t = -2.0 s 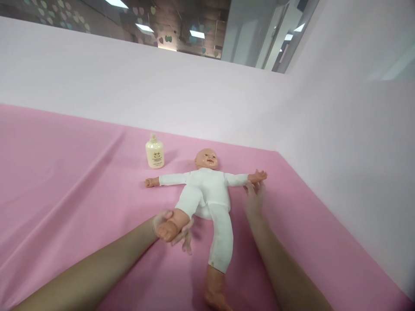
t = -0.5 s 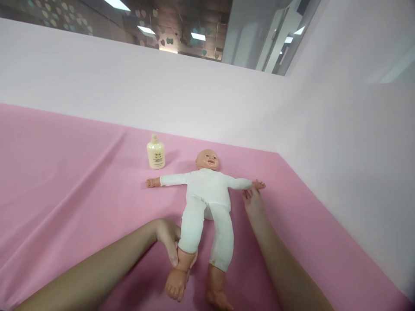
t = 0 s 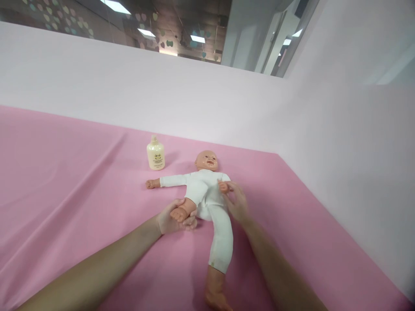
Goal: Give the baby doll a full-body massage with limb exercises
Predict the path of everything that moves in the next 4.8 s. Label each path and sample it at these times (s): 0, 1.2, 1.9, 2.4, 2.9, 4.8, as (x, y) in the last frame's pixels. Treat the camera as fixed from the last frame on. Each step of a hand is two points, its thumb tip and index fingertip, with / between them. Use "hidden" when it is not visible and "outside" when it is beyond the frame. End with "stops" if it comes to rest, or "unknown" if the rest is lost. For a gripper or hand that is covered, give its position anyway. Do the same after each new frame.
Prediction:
left hand: (184, 198)/(187, 215) (169, 259)/(184, 264) (187, 193)/(189, 210) (179, 213)/(186, 232) unknown
right hand: (224, 192)/(224, 182) (251, 183)/(254, 180) (224, 192)/(224, 182) (239, 183)/(246, 172) (251, 185)/(254, 181) (245, 181)/(251, 172)

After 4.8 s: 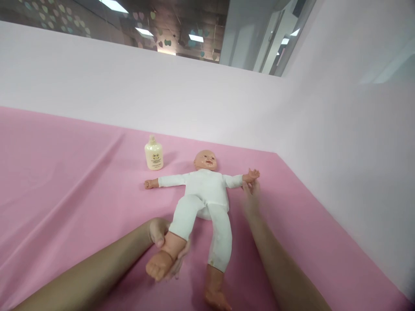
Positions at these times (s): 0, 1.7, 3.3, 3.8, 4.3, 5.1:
left hand: (159, 243)/(177, 252) (174, 219)/(185, 234) (171, 238)/(181, 255) (189, 195)/(193, 212) unknown
right hand: (244, 180)/(250, 171) (246, 181)/(254, 173) (251, 182)/(255, 177) (223, 192)/(222, 181) (237, 183)/(243, 171) (249, 180)/(256, 174)

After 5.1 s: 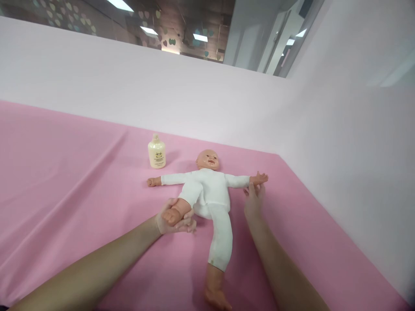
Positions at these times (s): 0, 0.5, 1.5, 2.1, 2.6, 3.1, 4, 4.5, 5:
left hand: (177, 198)/(182, 218) (190, 195)/(192, 213) (172, 240)/(183, 248) (189, 198)/(192, 216) (181, 218)/(189, 237) unknown
right hand: (251, 181)/(258, 175) (222, 193)/(219, 184) (253, 183)/(256, 180) (227, 191)/(228, 180) (235, 184)/(240, 175) (254, 184)/(256, 182) (220, 196)/(219, 187) (250, 181)/(255, 175) (254, 182)/(257, 179)

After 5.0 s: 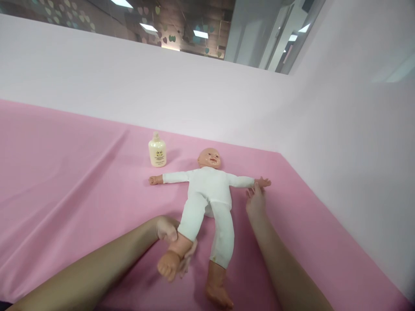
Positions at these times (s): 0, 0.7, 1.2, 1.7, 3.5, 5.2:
left hand: (173, 237)/(181, 255) (191, 192)/(191, 211) (175, 227)/(184, 246) (179, 232)/(188, 238) (177, 225)/(184, 239) (187, 226)/(191, 234)
right hand: (256, 181)/(258, 177) (221, 194)/(219, 185) (248, 180)/(255, 171) (256, 182)/(258, 178) stops

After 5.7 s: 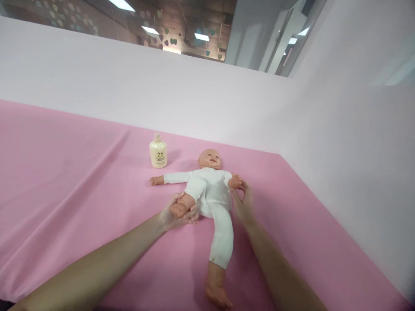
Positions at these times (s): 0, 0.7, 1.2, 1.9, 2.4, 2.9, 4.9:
left hand: (185, 189)/(188, 208) (179, 223)/(185, 242) (186, 230)/(191, 236) (192, 193)/(193, 214) (179, 240)/(185, 258) (175, 249)/(185, 251) (193, 215)/(203, 216)
right hand: (233, 187)/(237, 178) (247, 181)/(254, 173) (253, 182)/(255, 179) (222, 194)/(219, 186) (248, 181)/(254, 173) (255, 183)/(255, 181) (253, 182)/(253, 179)

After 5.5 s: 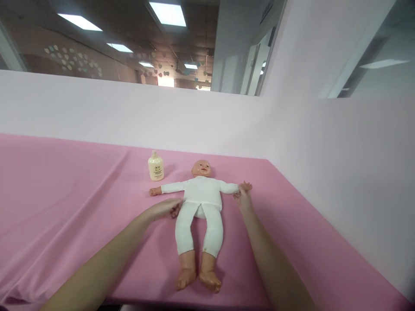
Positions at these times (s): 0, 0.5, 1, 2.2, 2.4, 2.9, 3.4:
left hand: (184, 198)/(181, 208) (232, 177)/(231, 177) (244, 188)/(239, 191) (237, 181)/(240, 189) (237, 181)/(240, 188) (237, 181)/(238, 191) (243, 185)/(239, 194)
right hand: (240, 183)/(243, 180) (238, 182)/(238, 180) stops

